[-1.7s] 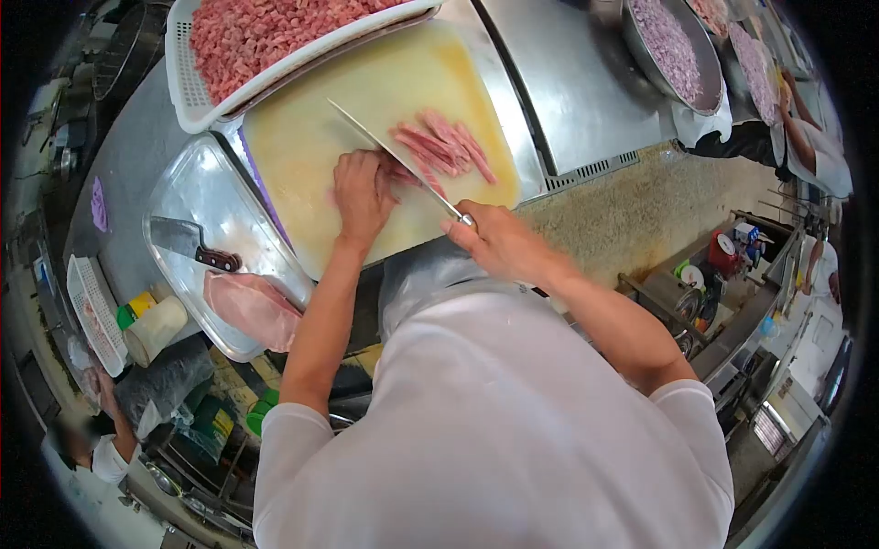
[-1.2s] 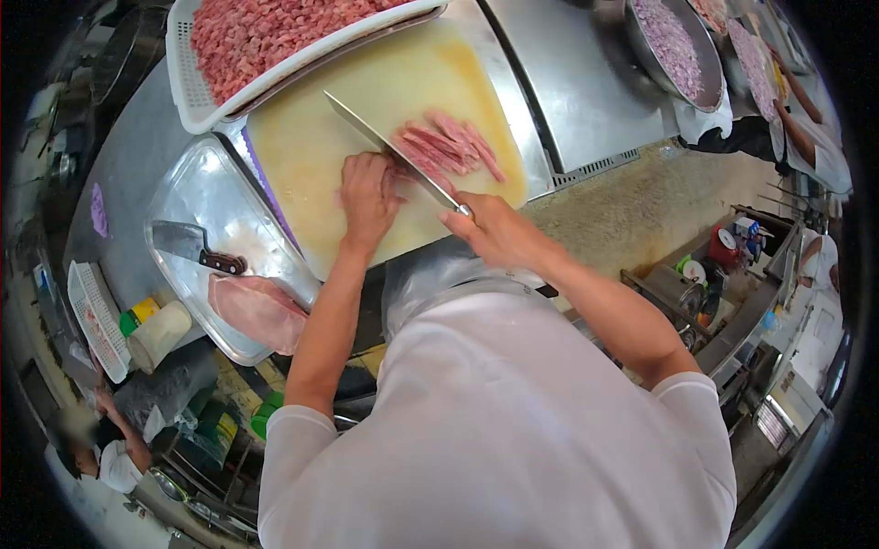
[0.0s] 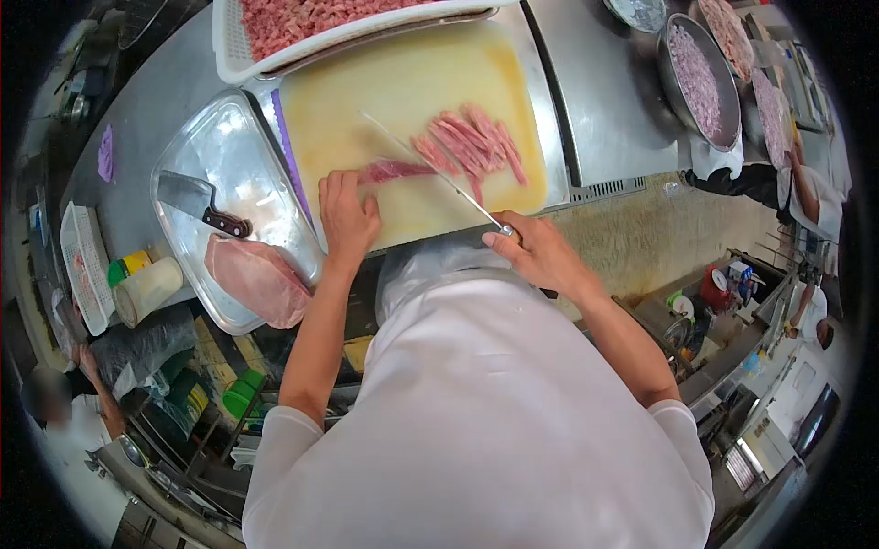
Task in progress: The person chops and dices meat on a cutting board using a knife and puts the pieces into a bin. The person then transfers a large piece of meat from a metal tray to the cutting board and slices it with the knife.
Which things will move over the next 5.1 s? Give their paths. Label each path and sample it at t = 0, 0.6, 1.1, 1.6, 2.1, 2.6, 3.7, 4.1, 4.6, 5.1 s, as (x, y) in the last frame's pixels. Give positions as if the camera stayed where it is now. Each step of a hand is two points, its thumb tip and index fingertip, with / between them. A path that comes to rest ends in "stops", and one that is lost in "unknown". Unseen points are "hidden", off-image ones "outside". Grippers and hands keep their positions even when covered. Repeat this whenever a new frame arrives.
large cleaver with light wooden handle: (439, 174) (425, 179) (380, 158) (406, 159) (368, 148) (355, 155) (355, 159) (342, 152) (424, 117) (399, 168)
left hand: (361, 190)/(363, 179) (383, 176)/(388, 159) (376, 178)/(376, 164) (370, 163)/(378, 154) (366, 170)/(368, 161) (357, 176)/(362, 164) (351, 181)/(357, 167) (352, 182)/(358, 172) (366, 135)/(364, 129) (356, 167)/(354, 163)
right hand: (489, 237)/(494, 223) (474, 237)/(482, 224) (426, 210)/(436, 188) (456, 224)/(467, 214) (426, 201)/(435, 186) (406, 210)/(420, 196) (392, 210)/(405, 194) (376, 203)/(388, 191) (453, 207)/(457, 202) (442, 229)/(451, 224)

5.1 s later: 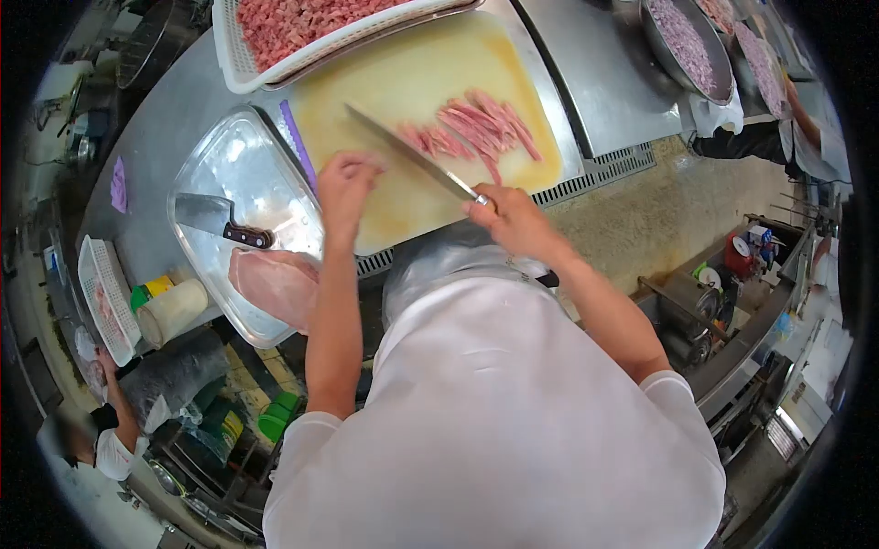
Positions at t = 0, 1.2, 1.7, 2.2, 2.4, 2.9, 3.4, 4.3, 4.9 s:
large cleaver with light wooden handle: (415, 155) (470, 102) (545, 94) (485, 104) (457, 119) (504, 95) (500, 90) (492, 100) (493, 90)
cut pieces of raw pink meat: (463, 133) (463, 133) (483, 125) (453, 133) (426, 132) (428, 138) (439, 137) (429, 150) (434, 147)
left hand: (373, 161)/(370, 158) (390, 156)/(391, 143) (446, 101)/(439, 89) (444, 136)/(405, 118) (441, 127)/(411, 102) (448, 144)/(427, 106) (448, 133)/(408, 113) (409, 167)/(393, 140) (409, 162)/(410, 145)
right hand: (465, 208)/(473, 206) (521, 160)/(522, 176) (583, 159)/(585, 180) (514, 189)/(518, 171) (458, 209)/(459, 201) (532, 165)/(538, 170) (556, 156)/(531, 167) (535, 160)/(530, 163) (536, 153)/(536, 162)

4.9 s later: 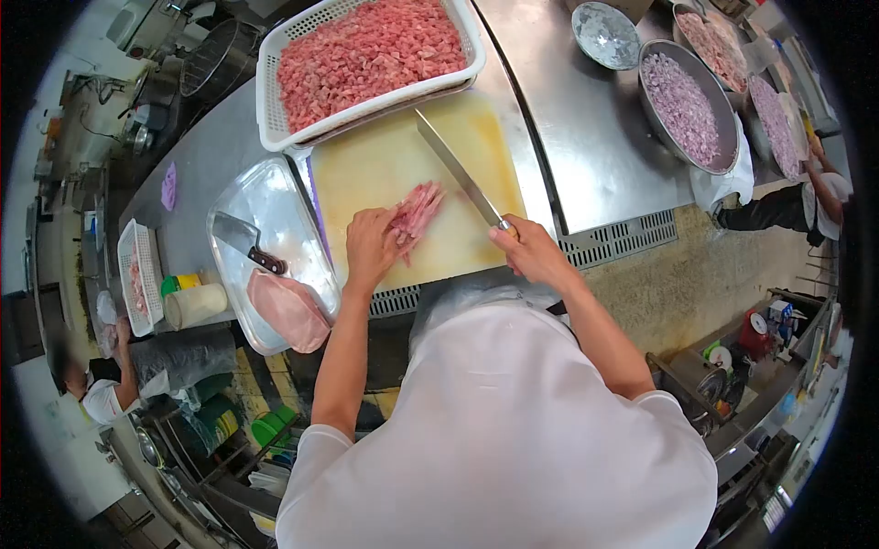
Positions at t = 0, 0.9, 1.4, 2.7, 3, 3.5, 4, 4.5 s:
large cleaver with light wooden handle: (461, 172) (458, 198) (435, 182) (412, 186) (391, 168) (404, 184) (405, 191) (420, 212)
left hand: (390, 228)/(392, 214) (431, 204)/(424, 192) (436, 196)/(426, 191) (414, 202)/(409, 194) (418, 208)/(412, 199) (403, 207)/(398, 197) (403, 209)/(399, 200) (407, 213)/(404, 205)
right hand: (490, 231)/(499, 237) (490, 244)/(502, 233) (472, 220)/(484, 220) (457, 232)/(469, 238) (426, 213)/(440, 219) (434, 228)/(451, 232) (442, 243)/(461, 244) (447, 262)/(461, 256)

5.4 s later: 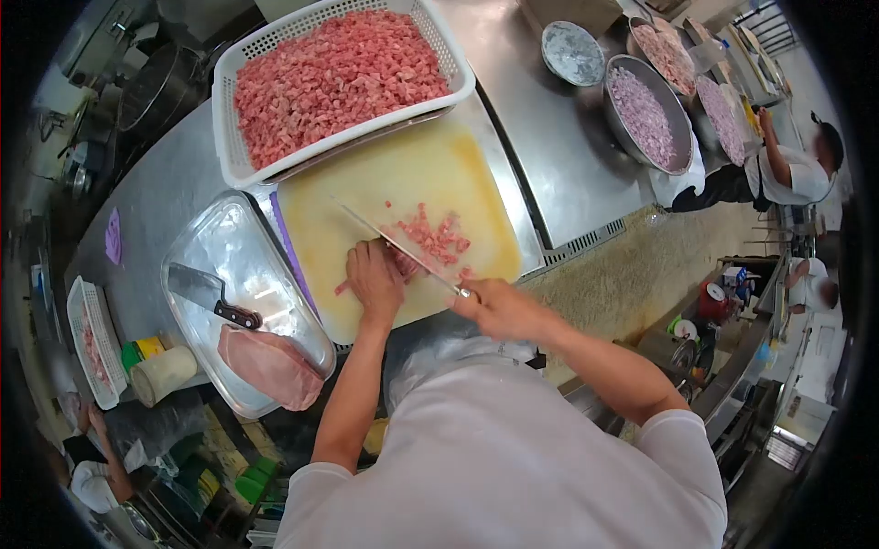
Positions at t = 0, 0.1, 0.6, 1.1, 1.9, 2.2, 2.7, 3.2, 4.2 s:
large cleaver with light wooden handle: (405, 253) (381, 234) (378, 232) (405, 228) (447, 237) (416, 203) (407, 204) (395, 208) (409, 220)
cut pieces of raw pink meat: (413, 250) (411, 249) (412, 259) (417, 250) (446, 233) (443, 228) (439, 228) stops
left hand: (386, 255)/(382, 247) (385, 256)/(383, 248) (343, 273)/(343, 267) (408, 270)/(378, 239) (421, 230)/(416, 226) (416, 233)/(412, 226) (416, 239)/(411, 234) (415, 241)/(406, 228) (404, 245)/(402, 236)
right hand: (443, 292)/(453, 295) (419, 287)/(434, 294) (414, 283)/(428, 287) (447, 276)/(451, 282) (490, 290)/(492, 301) (449, 253)/(452, 257) (439, 263)/(443, 265) (429, 261)/(436, 260) (444, 275)/(453, 277)

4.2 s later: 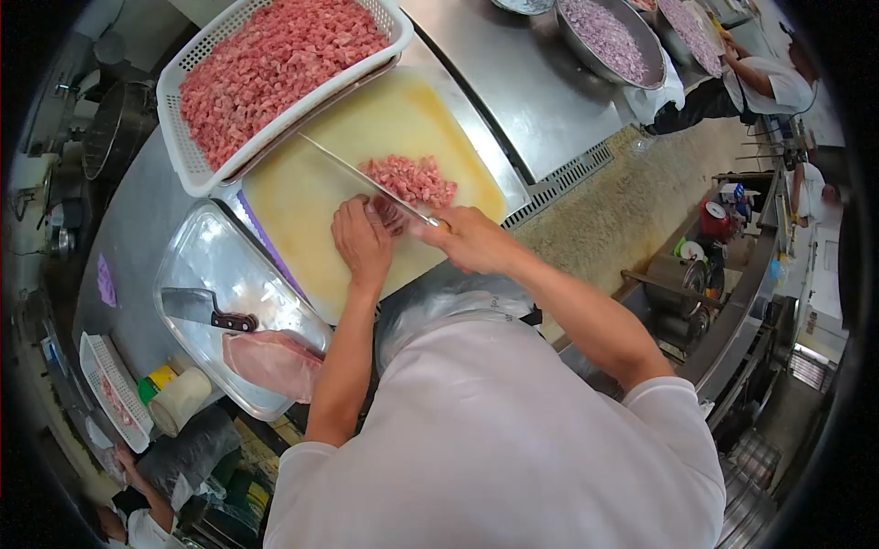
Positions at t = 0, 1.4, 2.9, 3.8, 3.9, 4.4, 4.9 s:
large cleaver with light wooden handle: (371, 181) (343, 185) (352, 209) (332, 212) (324, 209) (325, 215) (358, 241)
left hand: (376, 209)/(372, 201) (374, 227)/(369, 218) (367, 232)/(367, 228) (366, 250)/(362, 240) (363, 250)/(359, 242) (355, 256)/(354, 247) (366, 259)/(359, 251)
right hand: (418, 230)/(432, 231) (386, 236)/(397, 233) (393, 253)/(414, 266) (377, 260)/(393, 266) (371, 256)/(388, 262) (373, 257)/(391, 265) (418, 291)/(435, 294)

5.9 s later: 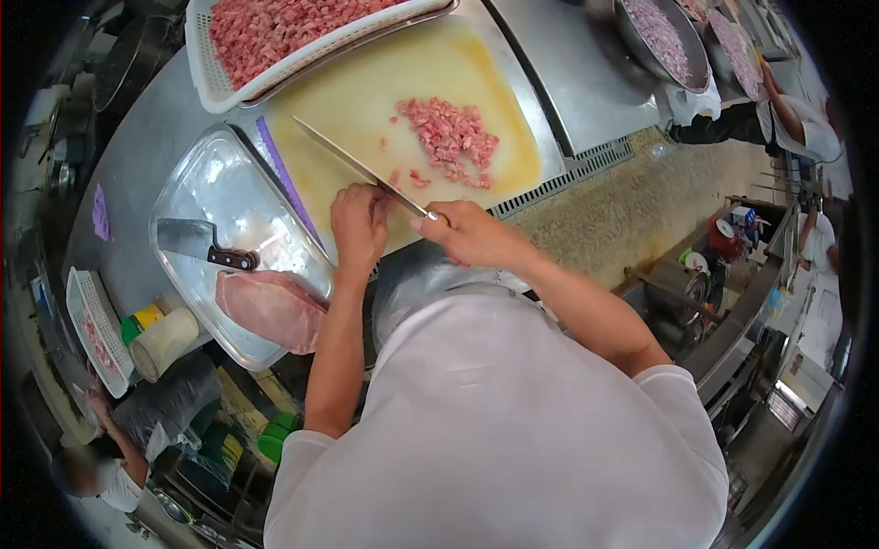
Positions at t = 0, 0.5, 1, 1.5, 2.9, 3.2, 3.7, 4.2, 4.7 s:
large cleaver with light wooden handle: (363, 169) (345, 155) (465, 104) (445, 149) (398, 177) (511, 180) (537, 148) (454, 146) (507, 91)
cut pieces of raw pink meat: (448, 137) (448, 137) (448, 137) (448, 137) (453, 142) (429, 140) (447, 140) (431, 126) outside
left hand: (378, 202)/(379, 192) (373, 207)/(376, 198) (396, 110)/(398, 104) (379, 144)/(378, 141) (458, 143)/(453, 98) (393, 135)/(372, 101) (494, 209)/(483, 140) (469, 139)/(439, 102) outside
right hand: (411, 221)/(412, 219) (394, 212)/(401, 225) (497, 184)/(489, 197) (495, 225)/(486, 223) (484, 236)/(490, 220) (566, 269)/(578, 241) (567, 223)/(557, 216) (482, 218)/(476, 226) (555, 210)/(548, 210)

